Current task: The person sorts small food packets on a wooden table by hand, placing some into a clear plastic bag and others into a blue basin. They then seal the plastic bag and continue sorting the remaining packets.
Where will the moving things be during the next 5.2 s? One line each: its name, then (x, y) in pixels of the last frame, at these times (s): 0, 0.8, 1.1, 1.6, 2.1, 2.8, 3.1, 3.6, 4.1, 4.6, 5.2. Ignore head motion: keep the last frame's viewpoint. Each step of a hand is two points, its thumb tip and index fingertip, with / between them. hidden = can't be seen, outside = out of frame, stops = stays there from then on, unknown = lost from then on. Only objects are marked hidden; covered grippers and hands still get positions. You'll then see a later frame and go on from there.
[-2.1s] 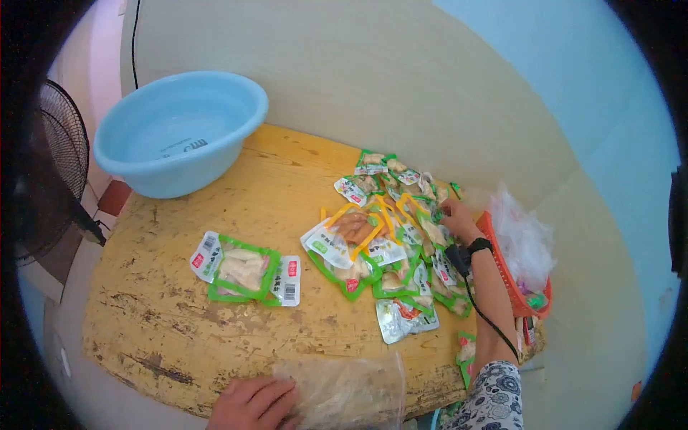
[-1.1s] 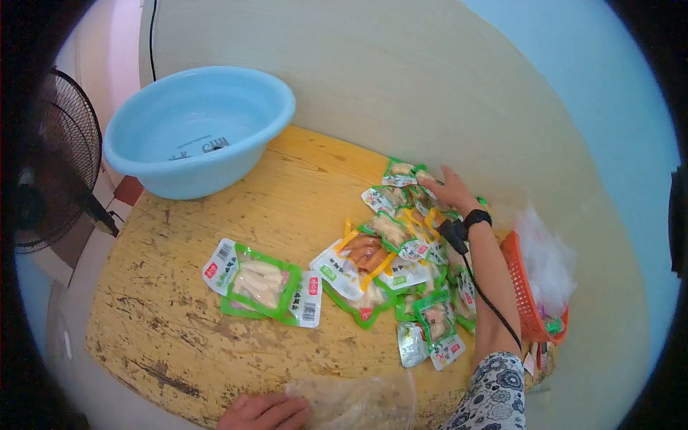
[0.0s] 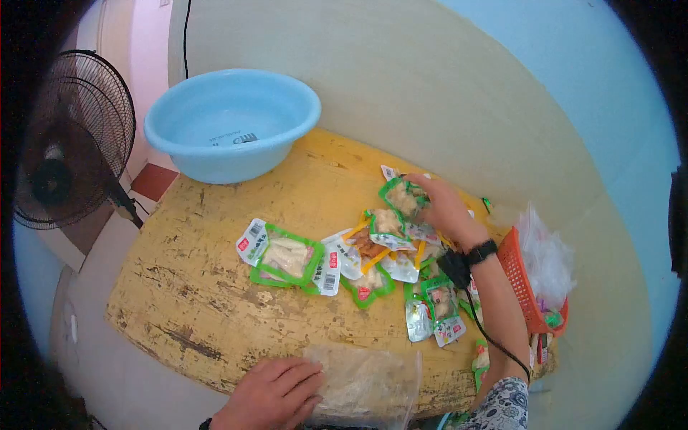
clear zip plastic bag: (360, 385) (362, 392) (361, 395) (362, 393) (362, 395) (362, 395) (364, 395) (363, 397) (365, 398) (362, 402) (369, 411)
green and white snack packet: hidden (416, 222) (416, 222) (416, 222) (416, 222) (416, 222) (404, 220) (446, 301) (447, 309) stops
green and white snack packet: (406, 199) (404, 297) stops
green and white snack packet: hidden hidden hidden hidden hidden (453, 254) (454, 259) (455, 268) (457, 278) stops
left hand: (312, 399)/(317, 377) (319, 399)/(323, 377) (318, 400)/(320, 379) (318, 399)/(322, 378) (321, 402)/(322, 380) (320, 399)/(321, 376) (321, 399)/(322, 376) (319, 403)/(322, 379) (317, 401)/(320, 378) (312, 396)/(315, 377) (330, 425)/(342, 410)
right hand: (421, 205)/(408, 180) (427, 353)/(408, 317) (469, 221)/(475, 214) (456, 219)/(464, 211) (442, 225)/(448, 195) (464, 222)/(456, 215) (401, 229)/(408, 199) (452, 306)/(443, 276) (471, 326)/(470, 301) (424, 398)/(430, 386) (425, 374)/(429, 360)

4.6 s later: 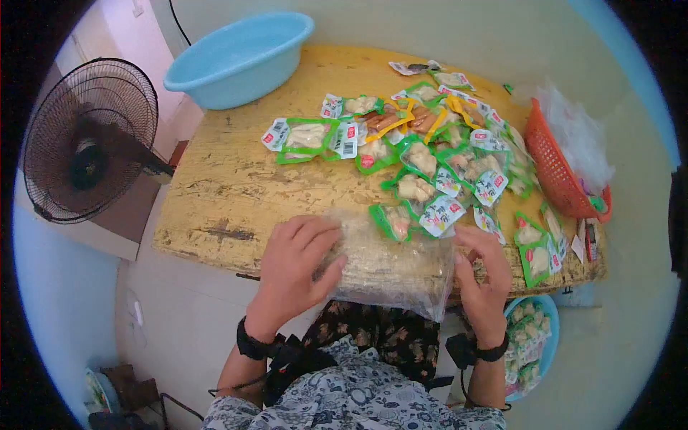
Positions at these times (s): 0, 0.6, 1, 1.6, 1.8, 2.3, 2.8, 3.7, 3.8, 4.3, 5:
clear zip plastic bag: (389, 263) (396, 270) (410, 279) (426, 282) (421, 279) (418, 279) (416, 277) (416, 271) (415, 271) (403, 278) (400, 287)
green and white snack packet: (427, 201) (428, 199) (458, 240) (455, 253) (451, 252) (484, 268) (477, 275) (479, 274) (485, 274) (470, 283) (444, 291)
left hand: (338, 261)/(337, 234) (357, 293)/(364, 265) (361, 290)/(377, 262) (399, 304)/(424, 283) (430, 317)/(446, 302) (467, 300)/(446, 287) (458, 295)/(443, 289) (442, 297)/(436, 289) (441, 297)/(435, 289) (427, 297)/(418, 295) (438, 303)/(442, 284)
right hand: (458, 260)/(459, 240) (455, 229)/(452, 205) (495, 275)/(493, 260) (468, 277)/(510, 244) (470, 277)/(497, 251) (513, 285)/(516, 285) (505, 295)/(528, 271) (512, 292)/(514, 286) (519, 292)/(520, 288) (503, 305)/(511, 304) (477, 305)/(484, 299)

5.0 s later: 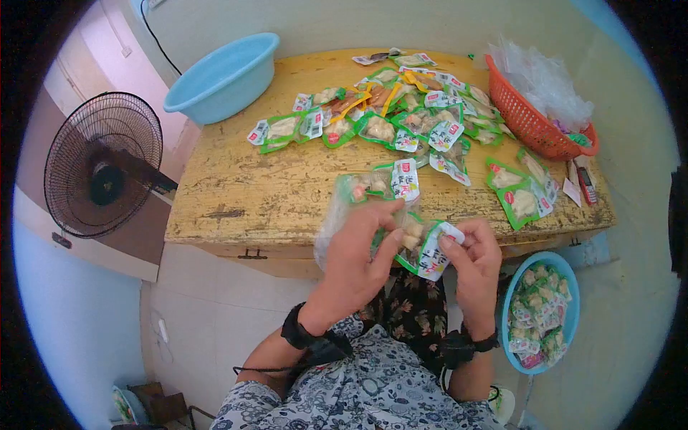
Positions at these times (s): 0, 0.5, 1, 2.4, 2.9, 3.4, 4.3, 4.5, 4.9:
clear zip plastic bag: (355, 224) (327, 215) (311, 215) (316, 218) (329, 221) (359, 205) (351, 216) (351, 173) (363, 177)
green and white snack packet: (423, 243) (333, 212) (294, 208) (305, 213) (311, 214) hidden hidden hidden hidden
green and white snack packet: (382, 184) (382, 184) (382, 184) (436, 219) (422, 221) (386, 201) hidden hidden hidden
left hand: (397, 237)/(395, 217) (383, 246)/(380, 237) (337, 235)/(332, 229) (365, 237)/(362, 225) (388, 246)/(392, 220) (416, 252)/(420, 223) (353, 261)/(343, 207) (333, 225)/(335, 181) (330, 220)/(339, 185)
right hand: (444, 240)/(451, 234) (364, 218)/(363, 208) (404, 188)/(401, 165) (452, 223)/(436, 212) (431, 225)/(419, 217) (392, 217)/(387, 203) (372, 228)/(371, 203) (376, 186)/(373, 159) (405, 198)/(397, 174)

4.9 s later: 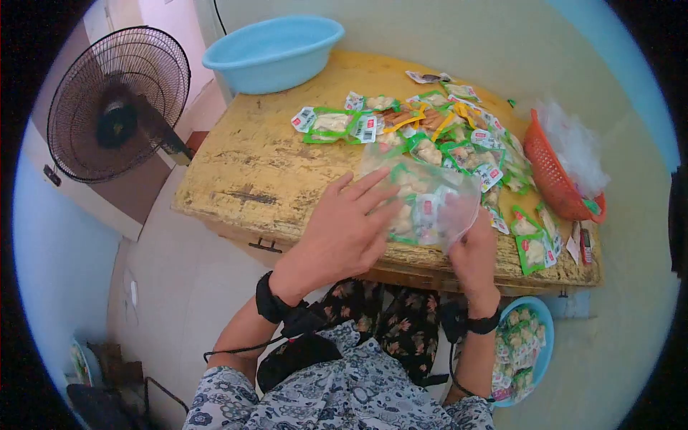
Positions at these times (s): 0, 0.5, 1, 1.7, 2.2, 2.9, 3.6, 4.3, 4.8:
clear zip plastic bag: (419, 199) (414, 220) (405, 213) (397, 214) (393, 213) (396, 208) (390, 205) (396, 205) (395, 207)
green and white snack packet: (477, 167) (477, 167) (477, 167) (497, 170) (470, 234) (412, 198) (388, 189) (394, 189) (392, 194)
green and white snack packet: (493, 211) (493, 211) (493, 211) (493, 211) (493, 211) (493, 211) (493, 211) (496, 203) (471, 254)
left hand: (381, 234)/(399, 202) (393, 271)/(409, 233) (394, 259)/(400, 224) (385, 265)/(396, 227) (444, 261)/(432, 229) (453, 253)/(457, 240) (426, 243)/(429, 235) (423, 239)/(421, 232) (432, 254)/(433, 244)
right hand: (448, 228)/(447, 203) (446, 238)/(438, 231) (513, 194)/(516, 179) (512, 183)/(510, 174) (487, 239)/(478, 240) (430, 207)/(428, 209) (419, 206)/(420, 193) (498, 226)/(506, 203) (494, 254)/(483, 250)

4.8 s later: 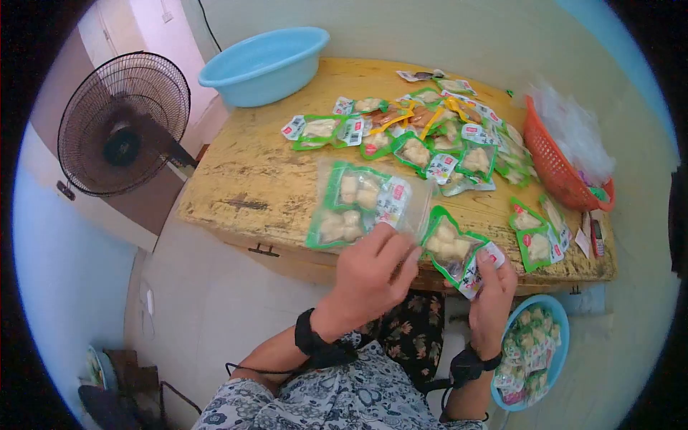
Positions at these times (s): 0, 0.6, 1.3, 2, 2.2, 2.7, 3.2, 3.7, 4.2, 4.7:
clear zip plastic bag: (371, 206) (364, 208) (367, 213) (378, 224) (375, 220) (383, 222) (372, 198) (367, 156) (389, 165) (386, 148)
green and white snack packet: (369, 193) (363, 195) (363, 193) (373, 203) (371, 199) (373, 199) (357, 181) hidden hidden hidden
green and white snack packet: (461, 252) (440, 242) (393, 225) (364, 239) (358, 235) (364, 236) (364, 227) hidden hidden hidden
left hand: (413, 252)/(411, 242) (421, 248)/(412, 233) (434, 259)/(435, 247) (353, 268)/(319, 190) (366, 263)/(334, 193) (354, 257)/(365, 218) (360, 267)/(362, 220) (370, 216)/(317, 135) (387, 222)/(374, 180) (384, 215)/(385, 181)
right hand: (485, 251)/(474, 247) (461, 237)/(450, 236) (429, 226)/(419, 221) (404, 247)/(408, 248) (396, 241)/(399, 244) (443, 228)/(472, 196) (421, 164)/(431, 103) (390, 116)/(354, 61) (423, 116)/(425, 60) (409, 215)/(434, 155)

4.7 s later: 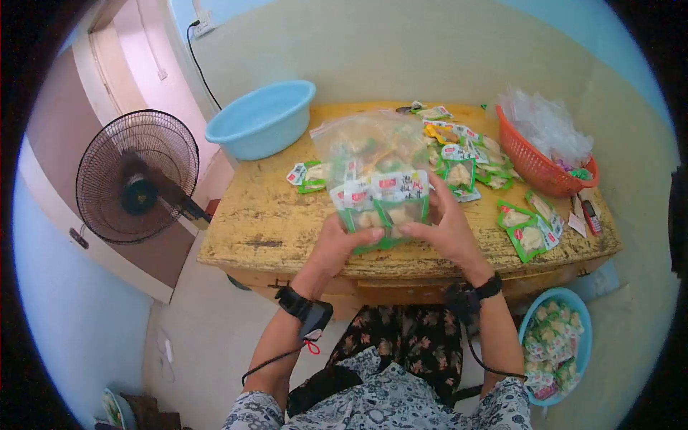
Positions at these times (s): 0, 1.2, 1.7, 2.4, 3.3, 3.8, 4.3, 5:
clear zip plastic bag: (374, 177) (374, 185) (381, 183) (397, 194) (390, 195) (388, 195) (392, 200) (378, 200)
left hand: (381, 232)/(378, 206) (368, 238)/(364, 189) (388, 241)/(373, 184) (384, 242)/(383, 200) (387, 240)/(384, 203) (385, 233)/(381, 205) (385, 239)/(384, 207) (340, 165)/(349, 158)
right hand: (401, 228)/(415, 176) (409, 221)/(426, 177) (409, 219)/(424, 186) (407, 240)/(429, 174) (401, 243)/(415, 196) (414, 224)/(425, 181) (419, 166)/(423, 164) (414, 157)/(419, 138)

